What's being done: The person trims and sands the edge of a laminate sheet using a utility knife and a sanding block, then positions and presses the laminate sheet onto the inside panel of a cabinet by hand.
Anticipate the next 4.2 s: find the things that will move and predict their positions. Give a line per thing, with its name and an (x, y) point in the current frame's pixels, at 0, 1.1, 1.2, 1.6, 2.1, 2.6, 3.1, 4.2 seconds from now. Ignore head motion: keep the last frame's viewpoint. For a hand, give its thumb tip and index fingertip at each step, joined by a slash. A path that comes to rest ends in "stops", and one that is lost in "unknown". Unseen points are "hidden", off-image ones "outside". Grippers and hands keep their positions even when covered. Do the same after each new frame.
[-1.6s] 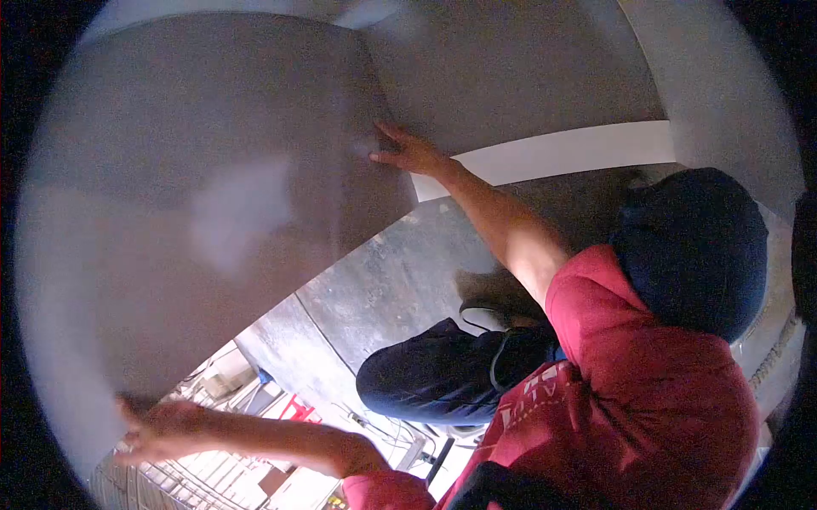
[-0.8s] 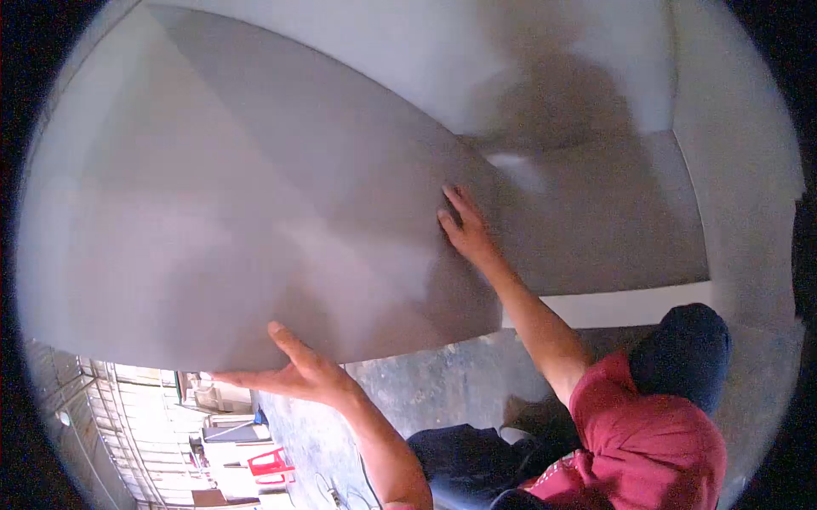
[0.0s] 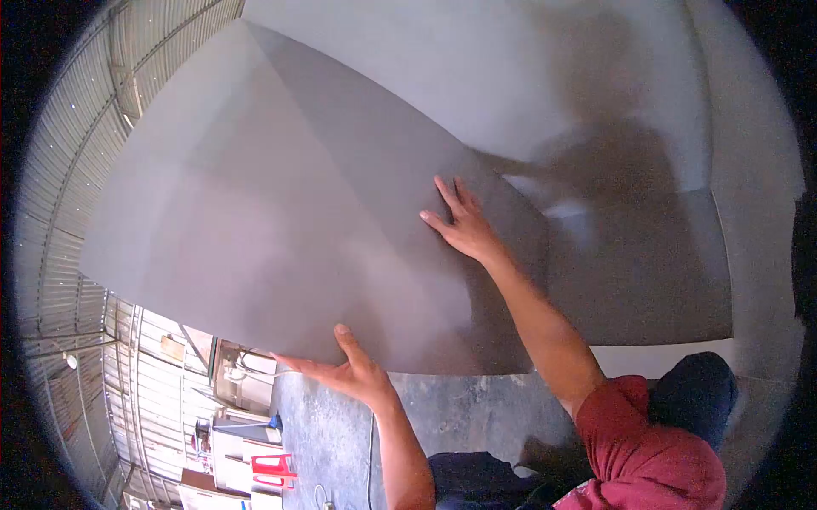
large gray laminate panel: (313, 223) (483, 283) (486, 271) (487, 237) (490, 247) (494, 255) (505, 258) (508, 249)
left hand: (337, 326)/(273, 348) (537, 385)/(517, 365) (546, 381)/(526, 361) (541, 361)/(529, 354) (530, 343)/(520, 342) (527, 361)/(526, 360) (514, 368)/(506, 365) (542, 345)/(530, 335)
right hand: (421, 217)/(440, 177) (530, 281)/(543, 251) (533, 264)/(549, 233) (538, 222)/(551, 198) (534, 226)/(547, 201) (535, 231)/(547, 206) (544, 236)/(554, 211) (552, 233)/(563, 207)

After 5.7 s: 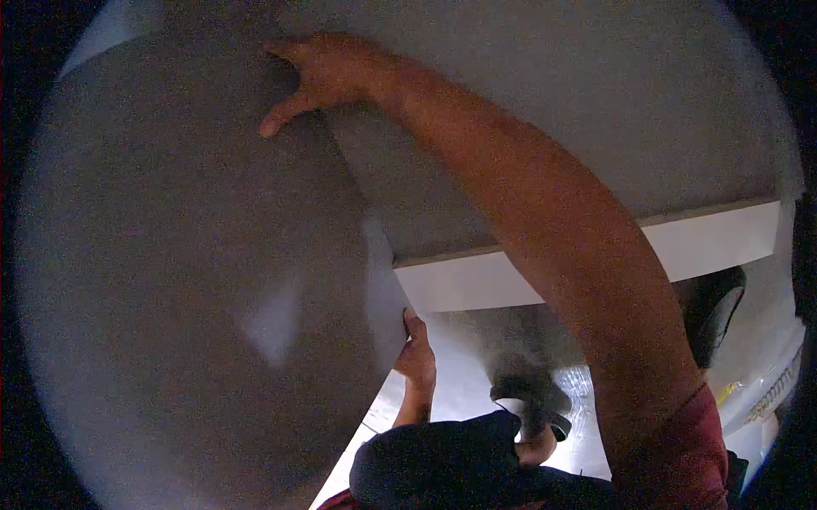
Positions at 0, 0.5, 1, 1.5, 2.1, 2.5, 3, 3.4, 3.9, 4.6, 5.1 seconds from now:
large gray laminate panel: (198, 268) (196, 260) (201, 262) (217, 262) (193, 295) (144, 331) hidden hidden hidden hidden hidden
left hand: (403, 313)/(385, 309) (409, 312)/(381, 308) (410, 312)/(383, 307) (408, 314)/(383, 310) (417, 319)/(404, 311) (456, 387)/(425, 369) outside unknown
right hand: (271, 138)/(274, 43) (279, 138)/(281, 49) (290, 137)/(281, 58) (298, 148)/(287, 77) (301, 134)/(298, 66) (279, 190)/(287, 118) unknown

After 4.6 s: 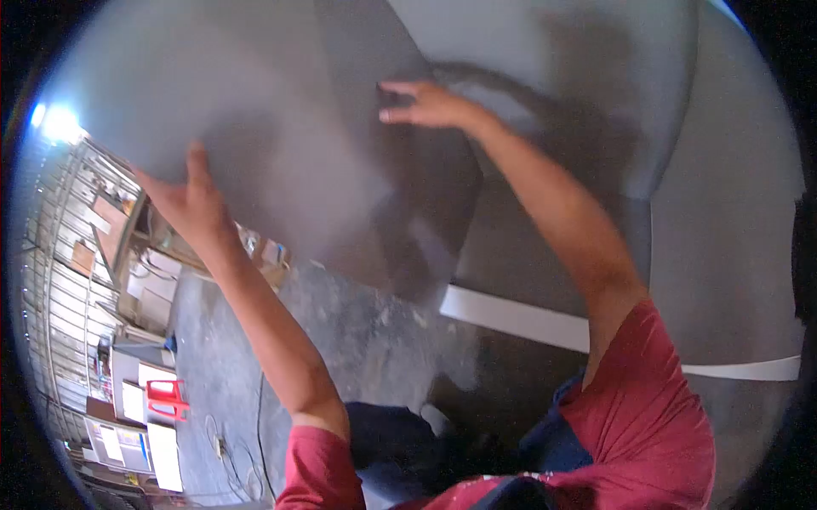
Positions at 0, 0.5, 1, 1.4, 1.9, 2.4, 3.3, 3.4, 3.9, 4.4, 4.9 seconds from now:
large gray laminate panel: (274, 108) (310, 163) (347, 217) (342, 210) (313, 180) (263, 146) (216, 114) (211, 113) (207, 101) (214, 92) (226, 87)

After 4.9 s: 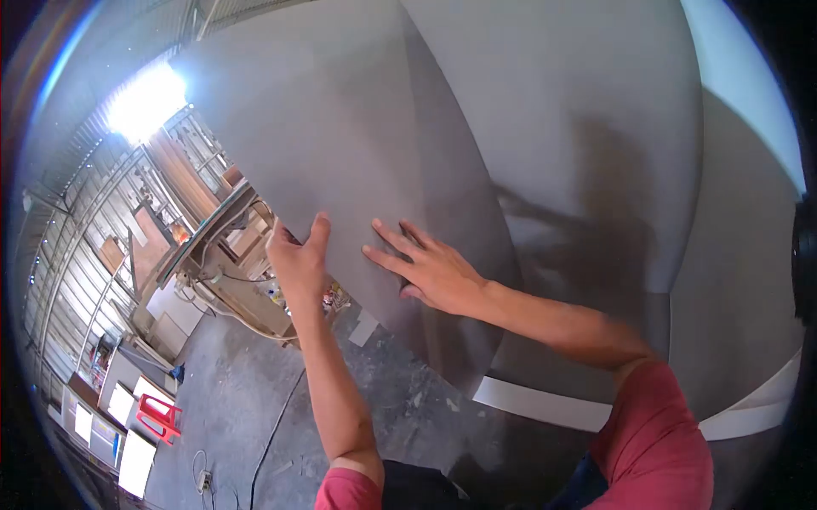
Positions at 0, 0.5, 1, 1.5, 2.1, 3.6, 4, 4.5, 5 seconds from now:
large gray laminate panel: (351, 166) (370, 181) (376, 202) (372, 194) (388, 179) (424, 204) (403, 243) (395, 255) (402, 251)
left hand: (320, 212)/(312, 207) (323, 210)/(309, 203) (324, 212)/(308, 208) (324, 210)/(308, 205) (323, 213)/(307, 205) (322, 200)/(297, 198) (338, 203)/(314, 191) (324, 207)/(309, 199) (316, 211)/(297, 209)
right hand: (408, 290)/(368, 249) (410, 283)/(385, 235) (454, 229)/(473, 205) (456, 231)/(480, 213) (455, 230)/(481, 214) (459, 229)/(486, 223) (471, 249)/(487, 230) (480, 255)/(496, 252) (504, 274)/(502, 286)

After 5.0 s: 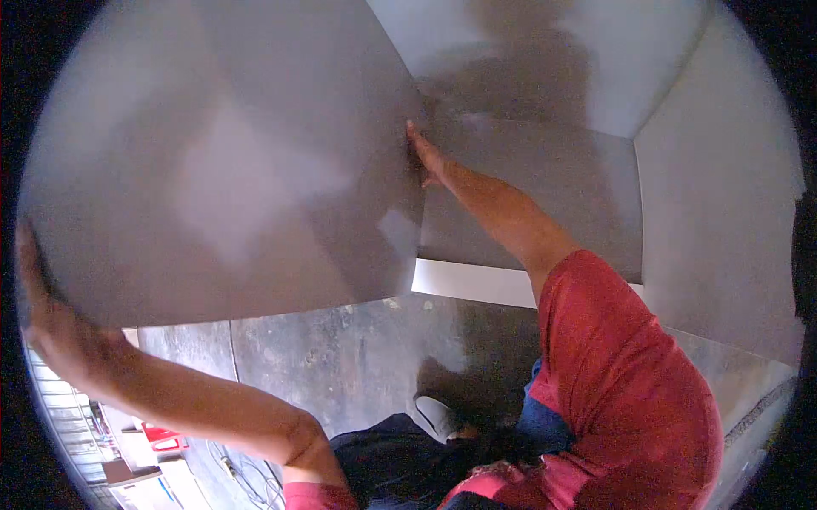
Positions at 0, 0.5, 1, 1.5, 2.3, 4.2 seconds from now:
large gray laminate panel: (223, 153) (248, 181) (254, 208) (255, 230) (253, 239) hidden
left hand: (36, 232)/(40, 228) (75, 265)/(69, 266) (83, 282)/(75, 281) (97, 313)/(86, 304) (114, 350)/(98, 327) unknown
right hand: (409, 121)/(409, 136) (410, 131)/(412, 142) (409, 183)/(410, 185) (404, 200)/(414, 201) (403, 203)/(411, 198) unknown

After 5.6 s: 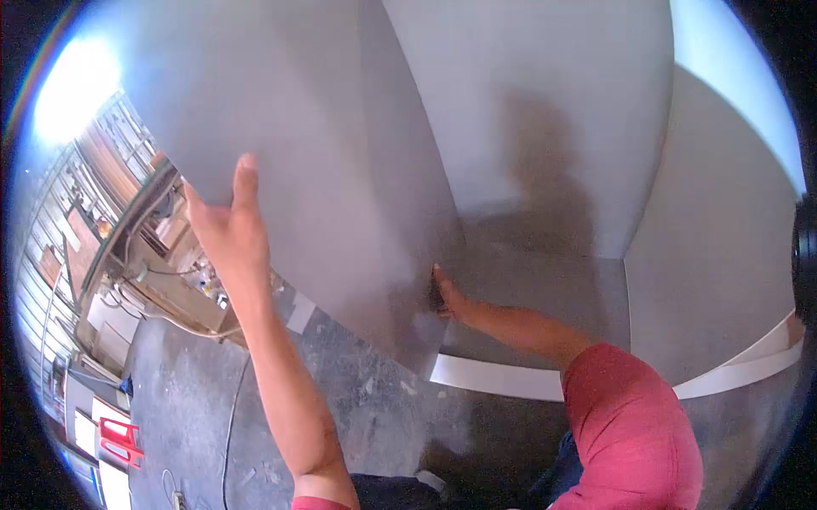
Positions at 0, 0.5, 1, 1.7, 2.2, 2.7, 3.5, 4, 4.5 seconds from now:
large gray laminate panel: (294, 140) (295, 116) (297, 118) (295, 115) (295, 118) (289, 119) (285, 128) stops
right hand: (436, 260)/(425, 272) (417, 245)/(430, 254) stops

